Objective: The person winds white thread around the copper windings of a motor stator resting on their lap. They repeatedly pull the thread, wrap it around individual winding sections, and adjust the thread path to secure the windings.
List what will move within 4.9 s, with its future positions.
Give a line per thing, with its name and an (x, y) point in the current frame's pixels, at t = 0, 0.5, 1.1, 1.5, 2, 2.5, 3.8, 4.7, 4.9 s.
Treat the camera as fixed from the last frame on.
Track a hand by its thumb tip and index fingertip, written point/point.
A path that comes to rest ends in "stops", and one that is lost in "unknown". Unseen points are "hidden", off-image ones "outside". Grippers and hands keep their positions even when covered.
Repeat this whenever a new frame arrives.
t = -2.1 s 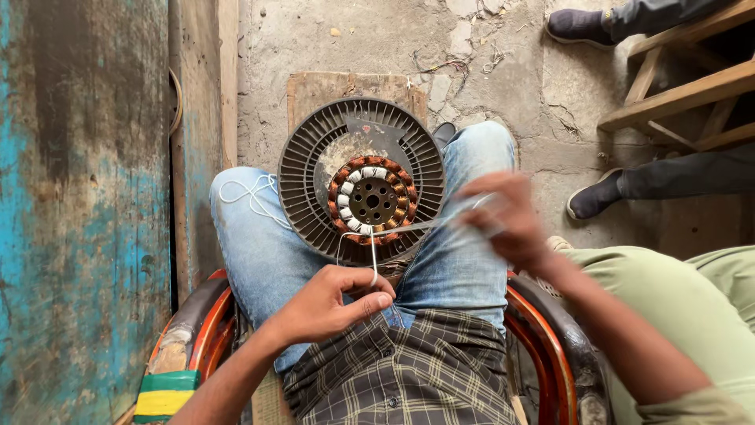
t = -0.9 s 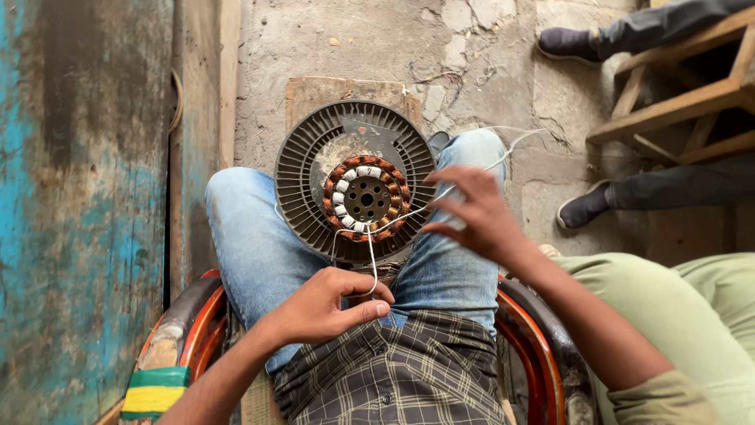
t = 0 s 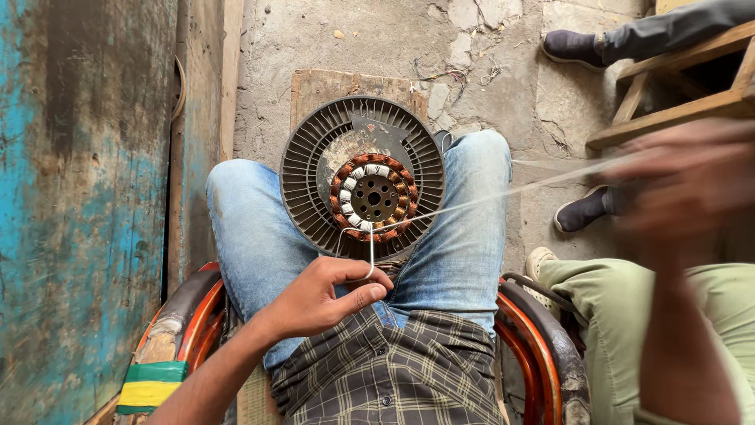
white thread: (431, 214) (389, 237) (363, 261) (338, 247) (369, 219) (360, 214) (361, 240) (359, 208) (361, 207)
left hand: (382, 294)/(387, 288) (383, 313)/(388, 306) (367, 298)/(392, 304) (336, 277)/(339, 240) (346, 259)/(348, 233) (344, 256)/(347, 230) stops
right hand: (583, 184)/(597, 177) (422, 241)/(434, 230) (407, 263)/(398, 256) (360, 267)/(352, 257) (360, 259)/(365, 258) (354, 219)/(370, 218) (370, 261)/(379, 258) (362, 218)/(376, 206) (402, 217)/(415, 204)

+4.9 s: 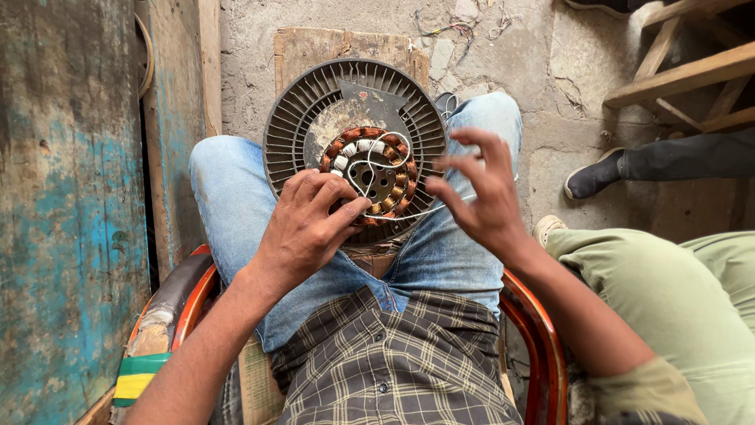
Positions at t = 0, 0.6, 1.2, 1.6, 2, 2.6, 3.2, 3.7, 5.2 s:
white thread: (375, 175) (480, 174) (412, 210) (389, 253) (364, 239) (361, 252) (367, 253) (349, 225) (310, 196)
left hand: (355, 228)/(365, 201) (355, 225)/(366, 200) (355, 228)/(364, 199) (358, 229)/(362, 199) (353, 227)/(357, 200) (380, 308)/(383, 285) (358, 309)/(353, 267) (295, 242)/(287, 220) (189, 199)/(210, 201)
right hand: (421, 185)/(434, 169) (661, 109)/(688, 88) (427, 224)/(433, 216) (398, 315)/(402, 301) (380, 287)/(382, 303) (398, 300)/(402, 290) (390, 295)/(397, 291) (394, 278)/(396, 269) (445, 208)/(451, 203)

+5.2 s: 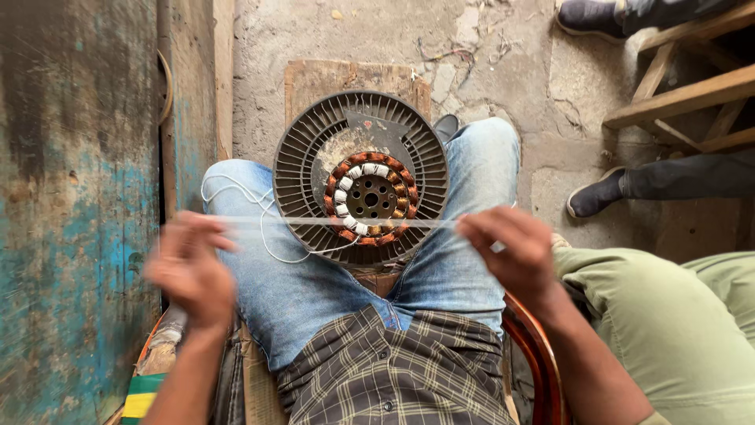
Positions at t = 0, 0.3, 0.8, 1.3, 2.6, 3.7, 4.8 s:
white thread: (324, 221) (291, 220) (319, 217) (316, 221) (338, 282) (296, 232) (306, 226)
left hand: (214, 224)/(233, 225) (363, 307)/(368, 280) (360, 308)/(358, 282) (342, 293)/(336, 264) (316, 284)/(318, 280) (369, 320)/(381, 317) (351, 304)/(355, 296)
right hand: (450, 231)/(455, 226) (397, 307)/(395, 298) (404, 313)/(404, 304) (395, 306)/(400, 298) (412, 290)/(418, 279) (412, 302)/(417, 290) (401, 307)/(406, 294)

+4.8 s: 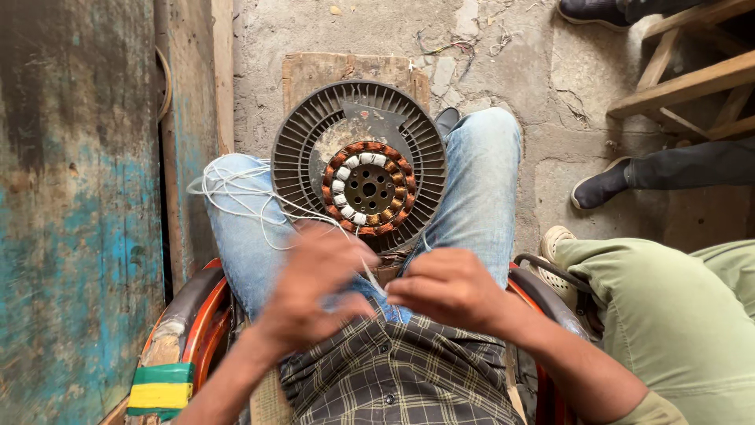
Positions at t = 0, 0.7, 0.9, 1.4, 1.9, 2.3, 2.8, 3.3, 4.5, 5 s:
white thread: (301, 215) (329, 238) (322, 238) (260, 211) (264, 224) (264, 229) (264, 226) (259, 228) (253, 218) (245, 220)
left hand: (347, 292)/(351, 285) (322, 293)/(319, 278) (322, 277)/(317, 252) (330, 258)/(329, 247) (360, 297)/(362, 263) (377, 297)/(380, 273) (377, 279)/(375, 266) (376, 275)/(368, 283) (368, 257)/(366, 235) (375, 241)/(376, 227)
right hand: (397, 295)/(402, 282) (454, 209)/(455, 199) (476, 219)/(473, 206) (450, 254)/(449, 228) (411, 285)/(398, 268) (415, 276)/(407, 262) (400, 272)/(402, 248) (405, 263)/(408, 253) (385, 187)/(392, 184) (373, 189)/(374, 176)

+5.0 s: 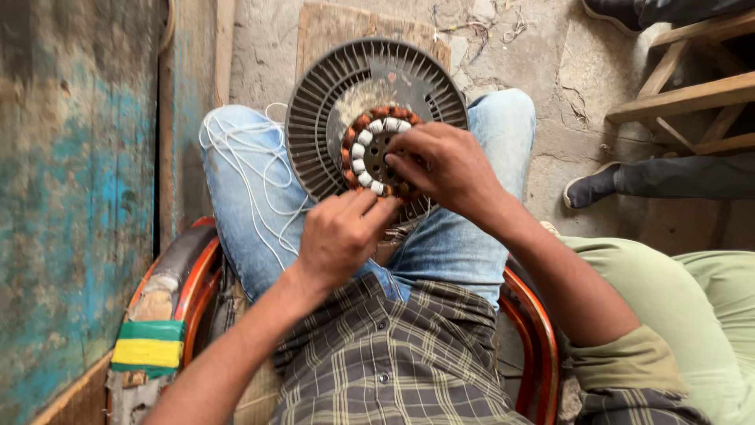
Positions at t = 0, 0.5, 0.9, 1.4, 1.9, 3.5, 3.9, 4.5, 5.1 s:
white thread: (254, 177) (355, 226) (342, 216) (371, 199) (396, 189) (365, 194) (419, 193) (427, 185) (408, 184)
left hand: (388, 215)/(391, 201) (392, 261)/(395, 246) (356, 267)/(377, 267) (353, 221)/(352, 234) (343, 214)/(347, 222) (352, 223)/(360, 226) (355, 218)/(361, 222) (325, 205)/(339, 219) (301, 194)/(329, 207)
right hand: (392, 160)/(395, 146) (345, 340)/(314, 334) (425, 280)/(410, 266) (633, 159)/(664, 141) (724, 161)/(740, 129) (457, 243)/(457, 230) unknown

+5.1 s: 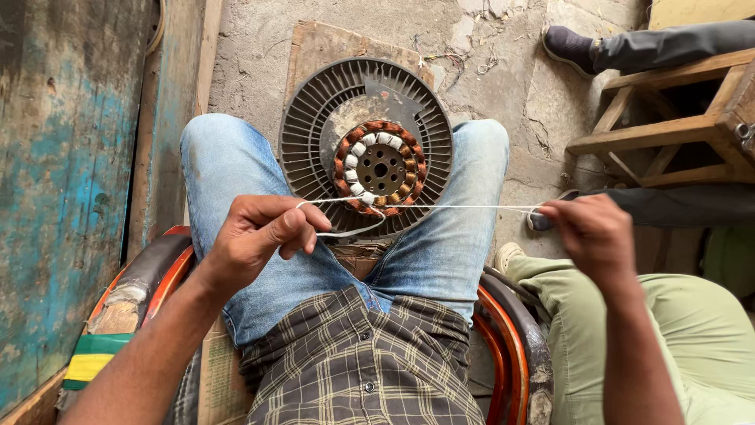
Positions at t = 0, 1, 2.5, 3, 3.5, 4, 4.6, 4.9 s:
white thread: (395, 207) (369, 214) (400, 162) (411, 218) (407, 211) (453, 297) (385, 230) (378, 245)
left hand: (293, 213)/(318, 227) (357, 240)/(365, 219) (353, 224)/(369, 203) (356, 223)/(369, 200) (361, 226)/(371, 198) (361, 228)/(373, 200) (348, 231)/(370, 198) (351, 243)/(366, 206)
right hand: (541, 213)/(544, 211) (385, 232)/(382, 222) (433, 113)/(434, 121) (455, 274)/(458, 250) (435, 263)/(434, 245) outside/(529, 383) (400, 247)/(403, 231) (405, 261)/(397, 248)

